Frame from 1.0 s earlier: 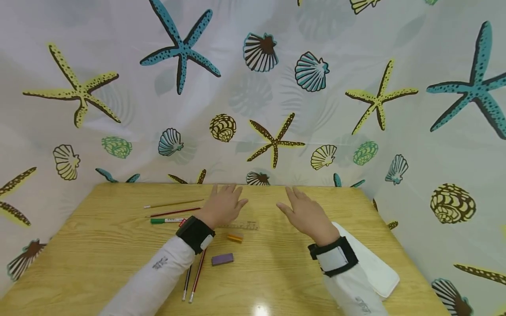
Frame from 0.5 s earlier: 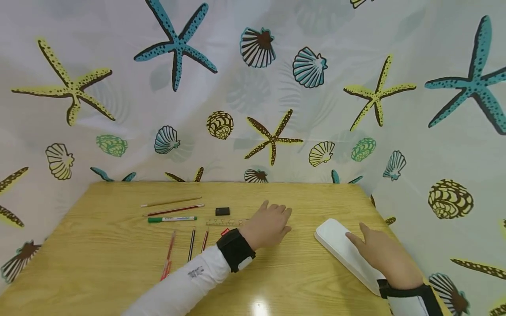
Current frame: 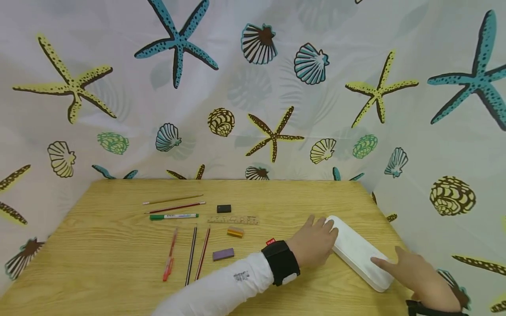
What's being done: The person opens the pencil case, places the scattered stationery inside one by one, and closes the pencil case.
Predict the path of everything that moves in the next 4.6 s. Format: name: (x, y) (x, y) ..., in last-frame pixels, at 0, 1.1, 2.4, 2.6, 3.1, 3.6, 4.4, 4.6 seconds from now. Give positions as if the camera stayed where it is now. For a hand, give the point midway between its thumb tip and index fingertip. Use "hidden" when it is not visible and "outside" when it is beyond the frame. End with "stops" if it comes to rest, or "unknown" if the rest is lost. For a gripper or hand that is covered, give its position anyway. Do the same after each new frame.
left hand: (330, 235) (348, 239) (349, 244) (349, 242) (349, 245) (345, 243) (358, 250) (356, 251)
right hand: (378, 252) (369, 269) (370, 266) stops

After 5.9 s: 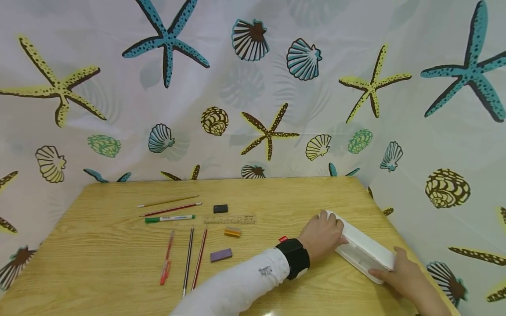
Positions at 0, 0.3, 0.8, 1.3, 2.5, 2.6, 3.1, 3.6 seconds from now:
white pencil case: (357, 248) (358, 247) (357, 245) (359, 244) (365, 241) (364, 241) (365, 240) (367, 238)
left hand: (337, 228) (338, 219) (330, 211) (323, 213) (330, 212) stops

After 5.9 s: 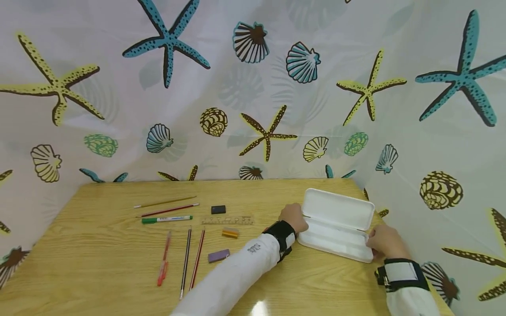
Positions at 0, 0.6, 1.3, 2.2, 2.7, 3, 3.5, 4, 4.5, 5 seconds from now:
white pencil case: (336, 226) (300, 208) (289, 207) stops
left hand: (300, 219) (271, 208) (260, 207) (243, 192) (232, 223) (230, 239) (230, 249) (229, 251) (226, 251) (231, 250)

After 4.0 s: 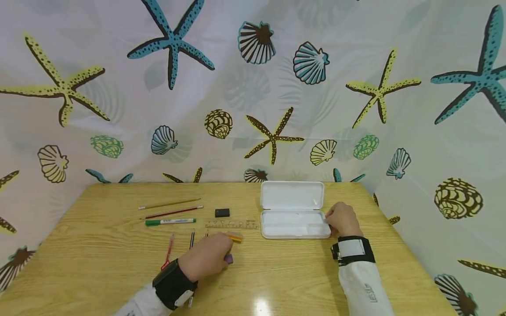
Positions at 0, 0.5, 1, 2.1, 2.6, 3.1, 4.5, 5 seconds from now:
purple eraser: (229, 259) (227, 258) (230, 258) (290, 224) (283, 220) (279, 227) stops
left hand: (232, 256) (229, 256) (235, 255) (289, 222) (284, 219) (280, 225) stops

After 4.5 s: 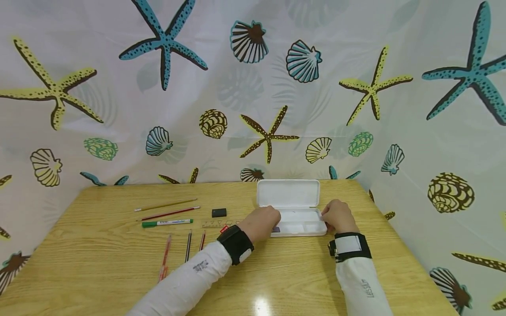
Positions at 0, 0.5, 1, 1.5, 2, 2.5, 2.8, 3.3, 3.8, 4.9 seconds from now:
left hand: (276, 225) (275, 224) (272, 224) (256, 215) (242, 225) (239, 234) (239, 235) (240, 235) (240, 234) (275, 220)

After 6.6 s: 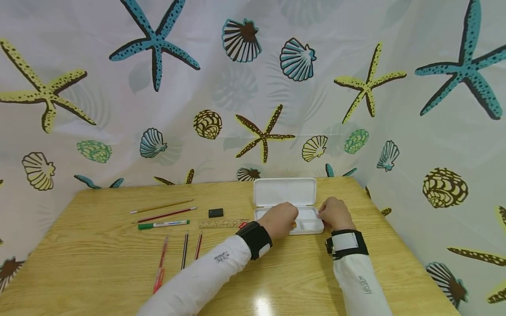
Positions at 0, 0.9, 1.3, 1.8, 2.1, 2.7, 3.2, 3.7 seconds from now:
left hand: (292, 222) (292, 224) (292, 225) (290, 226) (286, 217) (244, 207) (236, 217) (234, 219)

